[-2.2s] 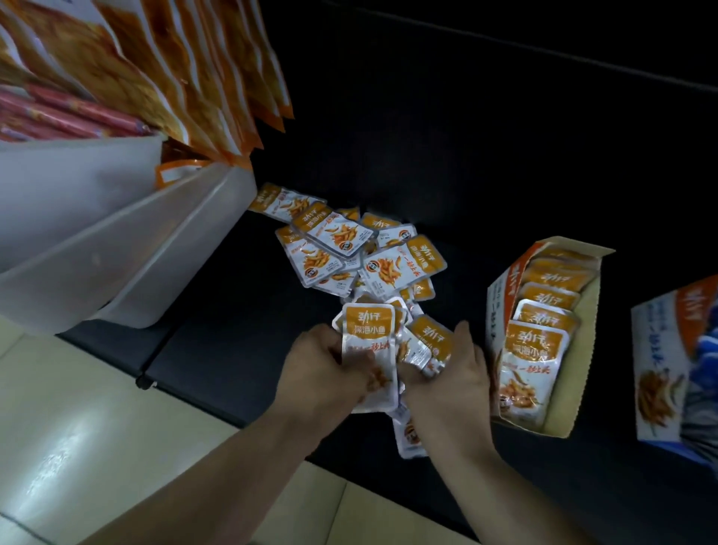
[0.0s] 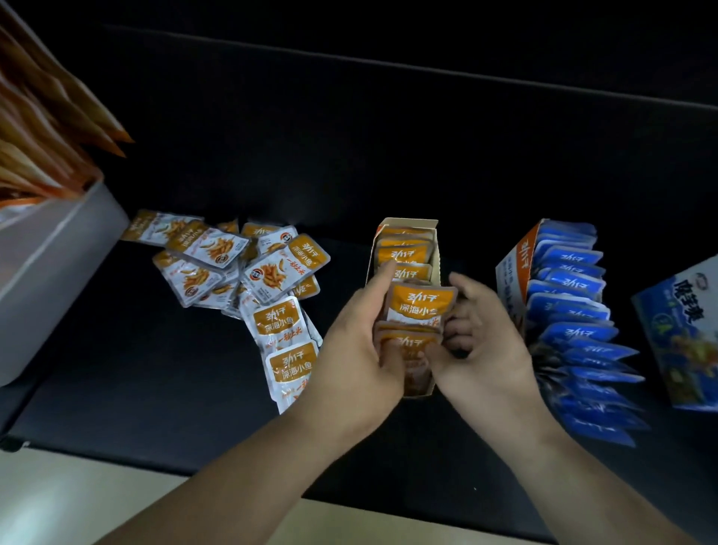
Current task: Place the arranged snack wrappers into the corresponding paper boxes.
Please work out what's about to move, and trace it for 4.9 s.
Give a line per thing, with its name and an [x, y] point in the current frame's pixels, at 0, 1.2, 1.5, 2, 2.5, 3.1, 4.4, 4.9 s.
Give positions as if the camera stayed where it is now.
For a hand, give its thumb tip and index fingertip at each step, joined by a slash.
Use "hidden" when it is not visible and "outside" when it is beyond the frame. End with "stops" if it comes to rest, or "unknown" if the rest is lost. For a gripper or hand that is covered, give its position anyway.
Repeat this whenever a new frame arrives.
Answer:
stack of orange-and-white snack packets: [413, 326] [406, 357] stops
stack of orange-and-white snack packets: [287, 354] [287, 354] [266, 371] [235, 311] [243, 322] [245, 332] [426, 273] [438, 292]
left hand: [399, 346]/[397, 262] [299, 395]/[278, 336] [268, 377]/[259, 325] [264, 335]/[251, 287] [255, 346]/[248, 328] [264, 356]/[253, 295] [411, 294]/[415, 249] [401, 303]/[418, 280]
right hand: [420, 345]/[431, 280] [291, 417]/[280, 361] [299, 397]/[315, 316] [264, 349]/[276, 290] [263, 346]/[273, 313] [277, 359]/[247, 281] [409, 411]/[411, 330] [480, 288]/[475, 312]

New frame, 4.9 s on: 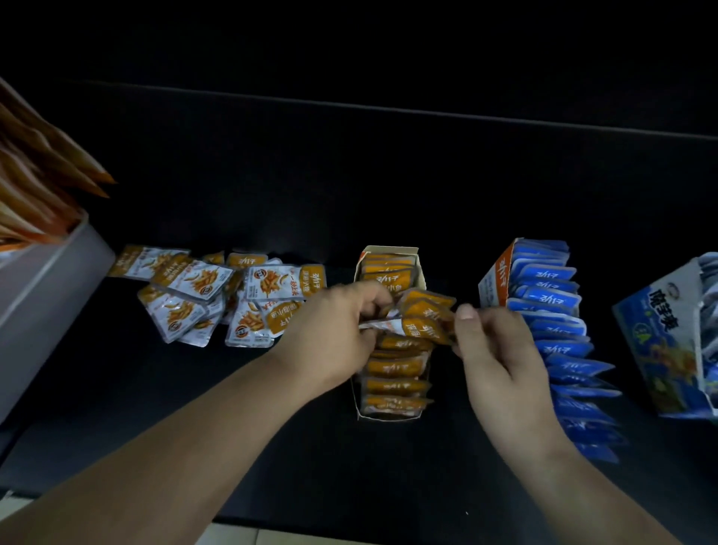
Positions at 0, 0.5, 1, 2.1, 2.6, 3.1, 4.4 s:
stack of orange-and-white snack packets: [415, 318] [403, 322] [384, 332] [377, 340] stops
stack of orange-and-white snack packets: [195, 284] [195, 284] [195, 284] [206, 347] [208, 384] [153, 384] [194, 369]
pair of orange-and-white snack packets: [148, 263] [148, 263] [148, 263] [199, 297] [222, 278] stops
left hand: [381, 328]/[396, 305] [362, 331]/[386, 304] [359, 349]/[362, 325] [211, 361]/[197, 306] [179, 386]/[153, 378] [143, 389]/[142, 363] [178, 371]/[180, 355]
right hand: [453, 313]/[451, 336] [435, 310]/[431, 283] [403, 315]/[403, 290] [209, 364]/[232, 317] [262, 351]/[316, 311] [249, 324]/[218, 285] [203, 365]/[222, 299]

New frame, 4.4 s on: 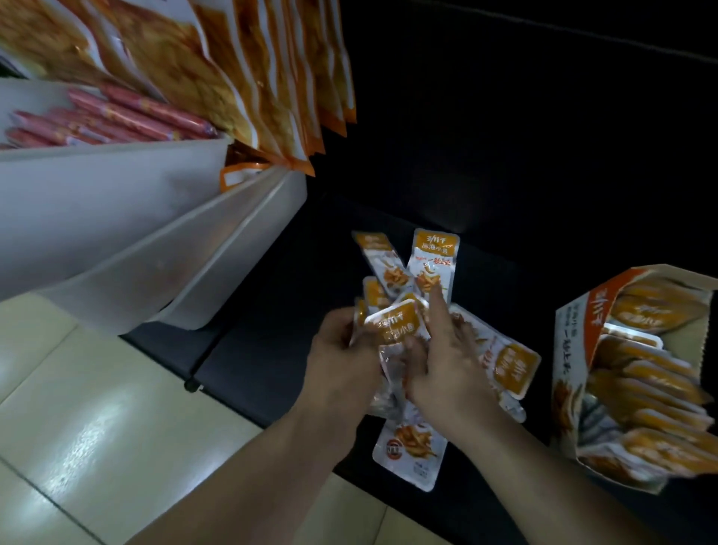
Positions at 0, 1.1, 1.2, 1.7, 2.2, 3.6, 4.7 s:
stack of orange-and-white snack packets: [390, 337] [428, 338] [426, 338] [595, 286] [692, 265] [614, 337] [636, 340]
left hand: [378, 335]/[384, 319] [435, 365]/[435, 329] [436, 371]/[435, 327] [642, 331]/[631, 263] outside [629, 364]/[627, 353] [617, 338]/[628, 324]
right hand: [402, 336]/[434, 274] [451, 303]/[447, 307] [449, 307]/[438, 313] outside/[693, 311] [713, 421]/[661, 395] [654, 334]/[638, 350] outside

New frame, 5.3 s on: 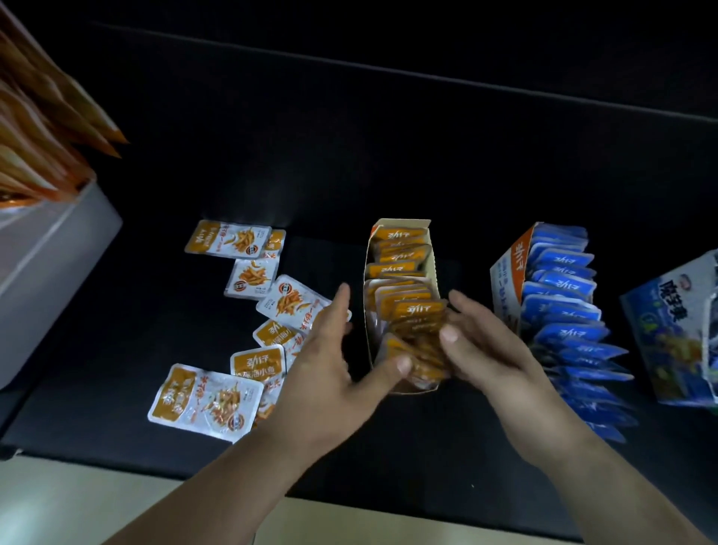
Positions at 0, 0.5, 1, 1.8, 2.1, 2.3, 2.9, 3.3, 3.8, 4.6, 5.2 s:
stack of orange-and-white snack packets: [256, 369] [256, 369] [256, 369] [256, 369] [230, 383] [213, 381] [226, 372] [232, 377] [233, 385] [293, 361] [336, 348]
left hand: [409, 367]/[342, 276] [400, 351]/[366, 278] [390, 355]/[371, 299] [264, 389]/[280, 363] [194, 426]/[197, 368] [201, 419]/[182, 349] [241, 392]/[214, 350] [233, 396]/[215, 342] [216, 383]/[217, 340] [283, 372]/[299, 348] [337, 353]/[352, 321]
right hand: [433, 338]/[448, 289] [398, 355]/[464, 261] [404, 356]/[454, 298] [404, 349]/[416, 303] [265, 400]/[284, 346] [276, 410]/[291, 351] [291, 348]/[308, 305] [316, 342]/[322, 319] [291, 372]/[253, 335] [310, 403]/[315, 336] [351, 349]/[401, 274]

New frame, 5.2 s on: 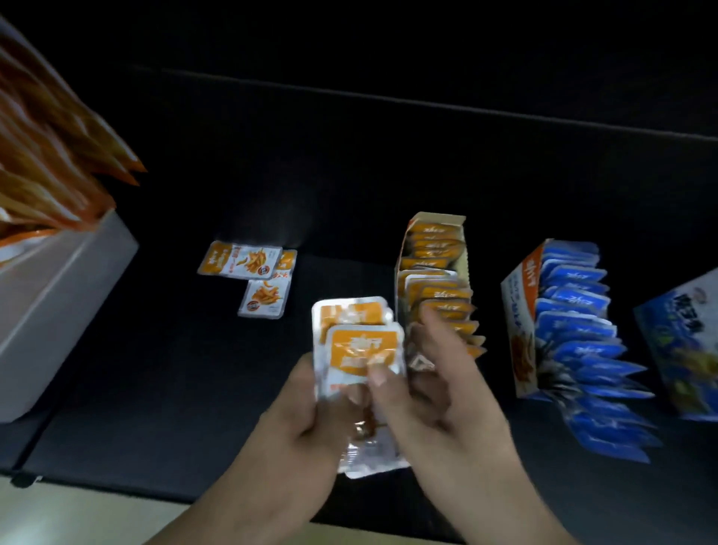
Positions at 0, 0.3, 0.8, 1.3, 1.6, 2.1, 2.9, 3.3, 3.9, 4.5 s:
stack of orange-and-white snack packets: [359, 376] [468, 328] [488, 331] [566, 281] [487, 270] [438, 300] [428, 298] [444, 298] stops
pair of orange-and-white snack packets: [256, 272] [256, 272] [256, 272] [256, 272] [256, 272] [256, 272] [256, 272] [256, 272] [277, 323] [279, 398]
left hand: [358, 379]/[371, 346] [477, 372]/[509, 285] [525, 343]/[537, 267] [453, 359]/[464, 283] [453, 382]/[457, 314] [447, 381]/[431, 298] [436, 339]/[427, 277] [289, 342]/[297, 312] [295, 358]/[299, 309] [273, 386]/[253, 335]
right hand: [373, 375]/[420, 299] [449, 354]/[544, 247] [510, 335]/[544, 244] [574, 297]/[641, 224] [499, 285]/[535, 210] [463, 307]/[450, 275] [448, 309]/[436, 272] [296, 321]/[296, 286] [306, 324]/[318, 290] [301, 394]/[318, 377]

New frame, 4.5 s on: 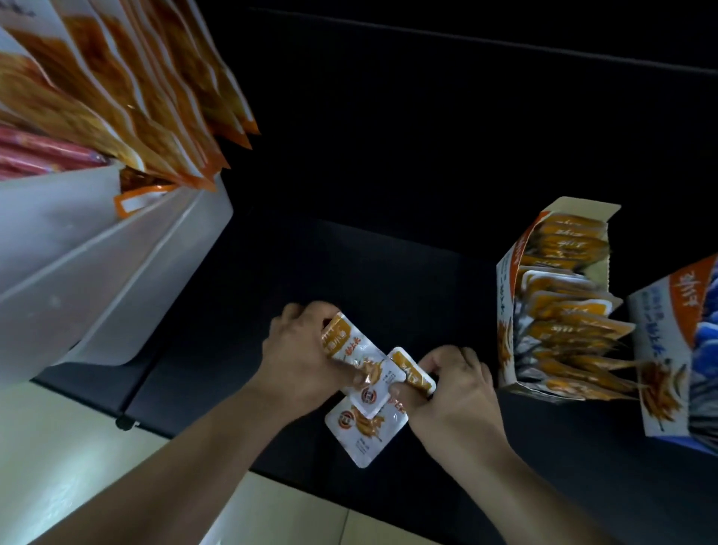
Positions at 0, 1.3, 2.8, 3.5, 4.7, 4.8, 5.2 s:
pair of orange-and-white snack packets: [368, 388] [612, 222] [603, 296] [601, 280] stops
left hand: [364, 374]/[346, 318] [602, 224]/[621, 183] [565, 280]/[585, 279] [604, 426]/[571, 278] [571, 366]/[554, 279] [571, 359]/[546, 274] [572, 365]/[561, 261]
right hand: [393, 388]/[415, 373] [597, 382]/[600, 272] [655, 323]/[673, 265] [588, 448]/[646, 335] [580, 376]/[666, 300] [580, 372]/[664, 294] [611, 376]/[698, 304]

